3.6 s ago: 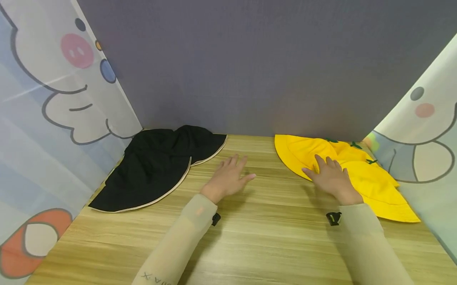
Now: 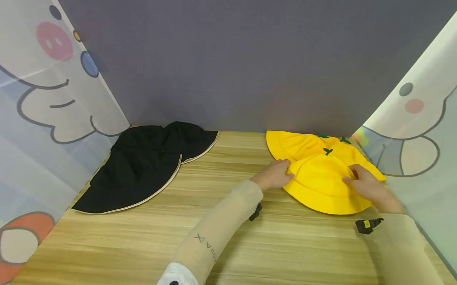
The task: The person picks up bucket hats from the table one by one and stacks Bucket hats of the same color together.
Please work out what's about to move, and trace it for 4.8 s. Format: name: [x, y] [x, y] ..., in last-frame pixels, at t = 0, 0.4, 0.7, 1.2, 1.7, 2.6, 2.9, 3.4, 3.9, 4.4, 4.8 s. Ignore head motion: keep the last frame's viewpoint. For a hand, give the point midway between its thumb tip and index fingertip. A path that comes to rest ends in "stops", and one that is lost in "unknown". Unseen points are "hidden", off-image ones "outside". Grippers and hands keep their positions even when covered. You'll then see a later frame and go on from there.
yellow bucket hat with green sprout: [326, 183] [314, 181] [305, 181] [288, 179] [270, 177] [247, 177] [241, 178] [240, 180] stops
left hand: [296, 169] [294, 167] [286, 167] [269, 165] [252, 165] [227, 164] [222, 165] [221, 168] [220, 169] [233, 184] [234, 186]
right hand: [351, 174] [337, 171] [326, 170] [309, 167] [290, 166] [263, 165] [258, 166] [256, 167] [253, 174] [251, 179] [249, 181]

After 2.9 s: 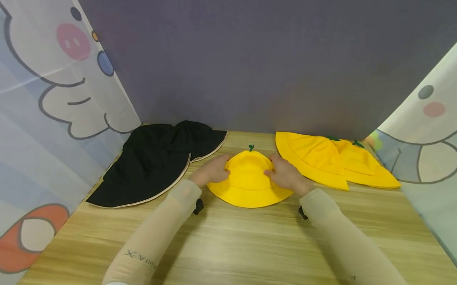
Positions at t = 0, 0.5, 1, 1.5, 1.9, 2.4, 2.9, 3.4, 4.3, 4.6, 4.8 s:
left hand: [230, 165] [229, 168] [229, 168] [241, 184] [242, 186] stops
right hand: [267, 167] [265, 168] [262, 175] [259, 180] [258, 182] [257, 183] [259, 183] [269, 180] [305, 170] [313, 169] [319, 167]

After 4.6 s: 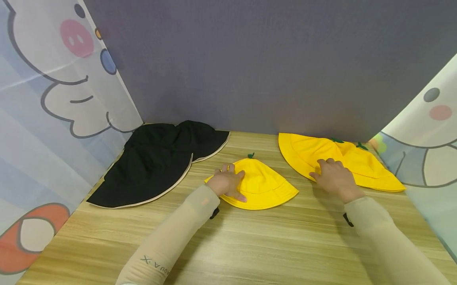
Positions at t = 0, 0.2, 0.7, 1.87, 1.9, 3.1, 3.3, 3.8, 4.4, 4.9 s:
yellow bucket hat with green sprout: [253, 184] [253, 184] [253, 184] [253, 184] [253, 184] [253, 184] [253, 184] [254, 186] [266, 184] [266, 184]
yellow bucket hat with green sprout: [318, 158] [318, 158] [318, 158] [320, 160] [320, 160] [320, 165] stops
left hand: [245, 189] [245, 189] [245, 189] [245, 188] [245, 188] [245, 188] [245, 188] [244, 191] [255, 169] [271, 158]
right hand: [317, 171] [324, 169] [337, 170] [336, 174] [336, 174] [341, 173] [345, 175] [344, 177] [344, 175] [343, 172]

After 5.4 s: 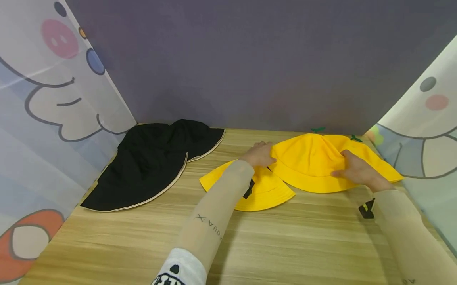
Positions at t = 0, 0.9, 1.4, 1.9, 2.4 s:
yellow bucket hat with green sprout: [313, 162] [310, 159] [310, 158] [312, 154] [298, 151]
left hand: [277, 152] [280, 148] [281, 145] [282, 139] [269, 134]
right hand: [341, 165] [340, 161] [342, 158] [345, 156] [332, 151]

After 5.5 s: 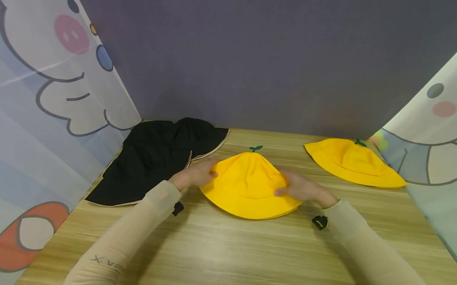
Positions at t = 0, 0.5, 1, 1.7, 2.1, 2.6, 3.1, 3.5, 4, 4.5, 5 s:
left hand: [218, 170] [219, 172] [220, 172] [245, 185] [246, 189] [246, 191] stops
right hand: [277, 184] [279, 179] [279, 178] [280, 178] [279, 177] [279, 178] [280, 179] [281, 181] [284, 183] [300, 182] [325, 169]

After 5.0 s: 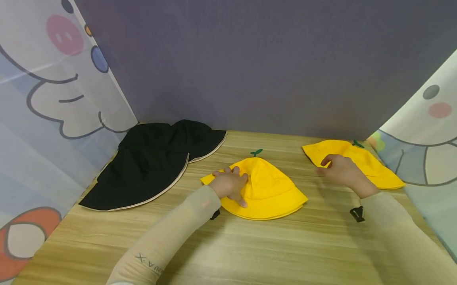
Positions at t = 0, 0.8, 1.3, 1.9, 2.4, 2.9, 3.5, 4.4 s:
yellow bucket hat with green sprout: [353, 161] [353, 161] [348, 163] [344, 165] [338, 167] [338, 167] [335, 170] hidden
right hand: [323, 170] [365, 154] unknown

